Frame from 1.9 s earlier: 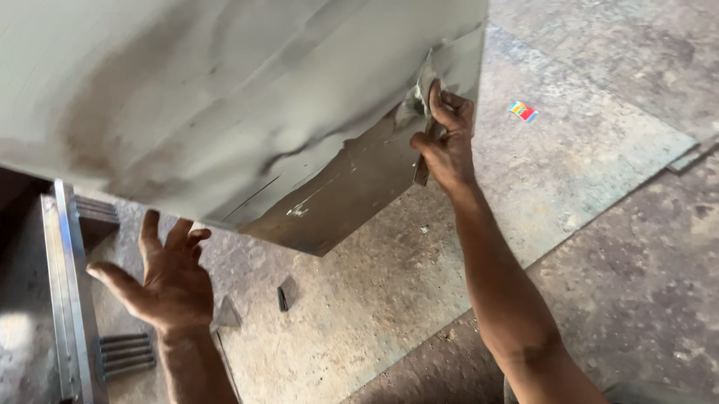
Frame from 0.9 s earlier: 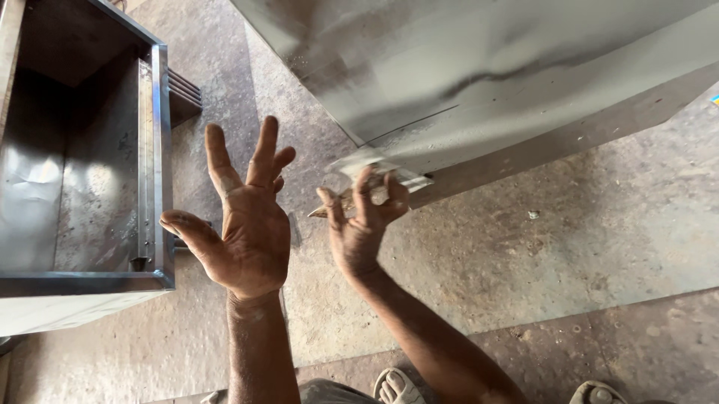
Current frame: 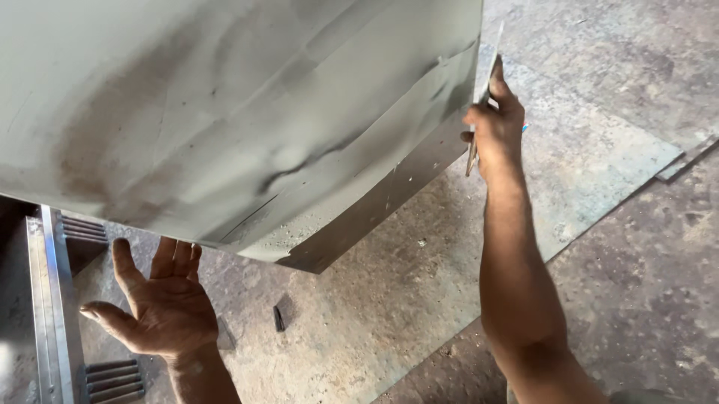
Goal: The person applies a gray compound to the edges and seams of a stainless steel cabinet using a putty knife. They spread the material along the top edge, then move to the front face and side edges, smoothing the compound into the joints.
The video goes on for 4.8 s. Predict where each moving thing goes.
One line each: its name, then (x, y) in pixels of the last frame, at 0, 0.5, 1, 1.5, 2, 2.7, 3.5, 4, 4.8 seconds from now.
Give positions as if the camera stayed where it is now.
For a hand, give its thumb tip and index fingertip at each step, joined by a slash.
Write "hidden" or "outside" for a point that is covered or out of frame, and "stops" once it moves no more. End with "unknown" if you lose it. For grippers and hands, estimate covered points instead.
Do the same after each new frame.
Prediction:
wide putty knife coated with gray compound: (484, 94) (417, 133) (290, 236) (289, 301) (425, 188) (435, 186) (446, 152) (341, 242) (423, 239)
left hand: (87, 316)/(112, 242) (96, 310)/(135, 237) (71, 341)/(112, 255) (78, 337)/(117, 259) (119, 300)/(162, 228) (126, 298)/(182, 234) (125, 288)/(173, 221) (115, 303)/(182, 232) (135, 296)/(184, 238)
right hand: (471, 113)/(490, 63) (415, 165)/(416, 114) (286, 255)/(280, 220) (293, 330)/(283, 292) (423, 206)/(417, 195) (429, 202)/(433, 177) (438, 170)/(442, 134) (320, 262)/(343, 225) (404, 248)/(436, 222)

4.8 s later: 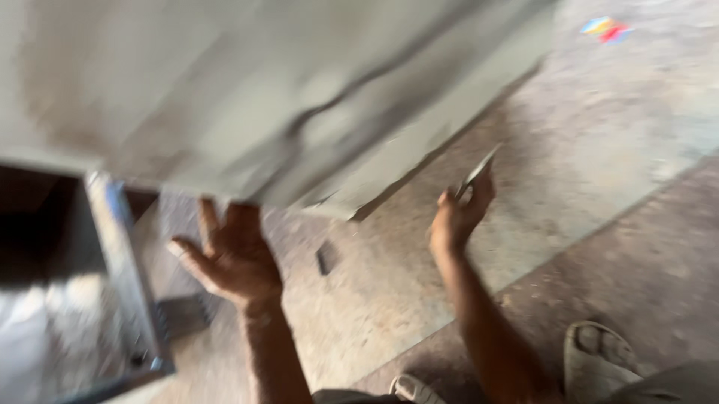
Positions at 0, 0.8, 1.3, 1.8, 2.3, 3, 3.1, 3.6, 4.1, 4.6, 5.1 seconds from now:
wide putty knife coated with gray compound: (470, 183) (496, 90) (378, 185) (340, 252) (548, 120) (500, 88) (489, 97) (529, 117) (520, 88) (528, 82) (416, 170)
left hand: (170, 245)/(213, 185) (173, 235)/(218, 173) (171, 238)/(226, 188) (170, 242)/(218, 191) (173, 241)/(211, 176) (180, 245)/(210, 187) (188, 246)/(211, 186) (191, 237)/(221, 175) (180, 244)/(213, 181) (189, 236)/(216, 177) (187, 232)/(212, 176)
right hand: (447, 193)/(485, 163) (487, 110)/(493, 77) (377, 204)/(380, 170) (353, 279)/(337, 250) (520, 139)/(550, 108) (471, 109)/(508, 80) (450, 128)/(487, 100) (517, 126)/(526, 101) (509, 113)/(518, 80) (511, 98)/(533, 52) (419, 198)/(413, 167)

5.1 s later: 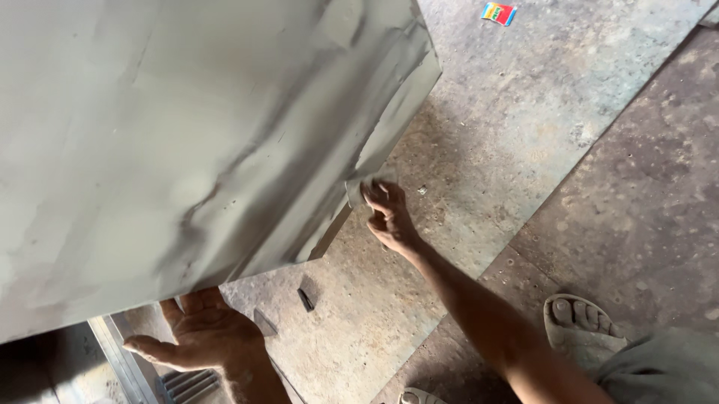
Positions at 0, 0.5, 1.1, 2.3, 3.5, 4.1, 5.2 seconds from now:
wide putty knife coated with gray compound: (362, 193) (362, 190) (317, 264) (428, 91) (320, 265) (385, 239) (460, 71)
left hand: (130, 339)/(154, 268) (136, 342)/(175, 272) (150, 340)/(191, 269) (156, 321)/(191, 263) (146, 347)/(187, 267) (158, 345)/(169, 290) (160, 323)/(189, 267)
right hand: (374, 216)/(356, 192) (349, 212)/(366, 173) (292, 276)/(321, 245) (411, 108)/(416, 73) (317, 291)/(311, 257) (404, 242)/(387, 225) (456, 60)/(439, 62)

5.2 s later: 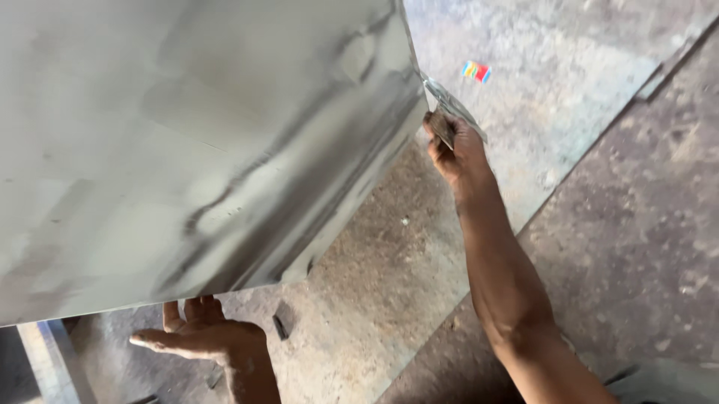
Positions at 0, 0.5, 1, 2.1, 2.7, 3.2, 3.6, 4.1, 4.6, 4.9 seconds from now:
wide putty knife coated with gray compound: (447, 116) outside hidden hidden hidden hidden hidden hidden hidden hidden
left hand: (137, 335)/(170, 280) outside/(58, 285) unknown
right hand: (444, 105)/(429, 106) outside unknown

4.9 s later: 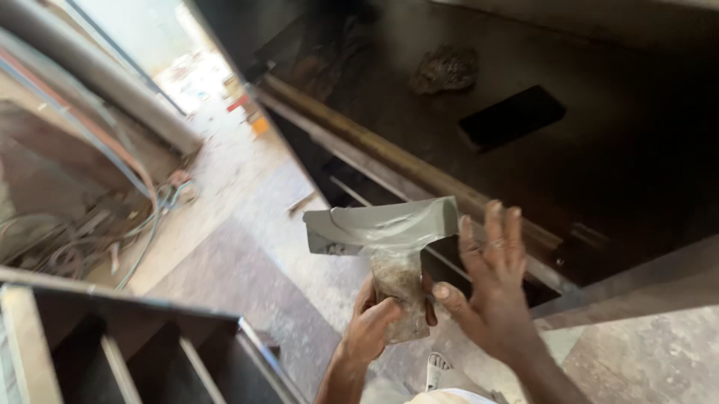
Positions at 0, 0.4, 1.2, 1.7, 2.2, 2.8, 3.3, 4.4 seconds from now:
wide putty knife coated with gray compound: (391, 249) (391, 212) (408, 113) (419, 110) (434, 124) stops
left hand: (398, 304)/(416, 280) (387, 264)/(404, 240) (385, 157)/(423, 144) (402, 155)/(435, 128) (407, 165)/(448, 145) (409, 163)/(451, 136) (409, 163)/(448, 137) (415, 142)/(451, 150)
right hand: (436, 289)/(466, 219) (396, 248)/(437, 203) (651, 93)/outside (663, 92)/outside (654, 147)/outside (688, 138)/outside (696, 136)/outside (620, 144)/outside

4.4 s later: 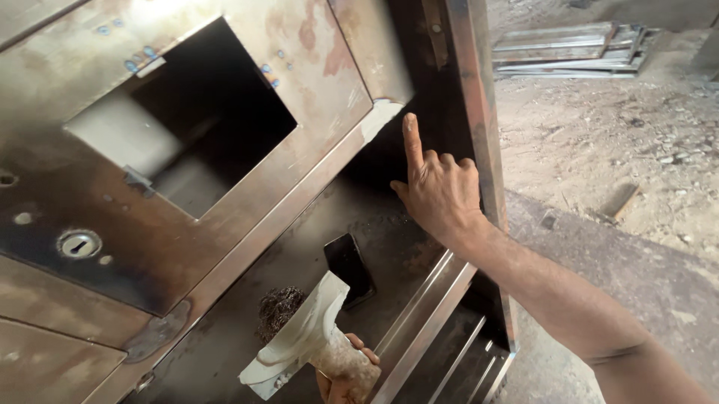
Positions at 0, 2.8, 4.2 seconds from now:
wide putty knife coated with gray compound: (312, 340) (322, 340) (326, 333)
left hand: (329, 368)/(344, 332) (354, 360)/(348, 319) (363, 366)/(352, 329)
right hand: (395, 190)/(415, 115) outside (392, 209)/(399, 152)

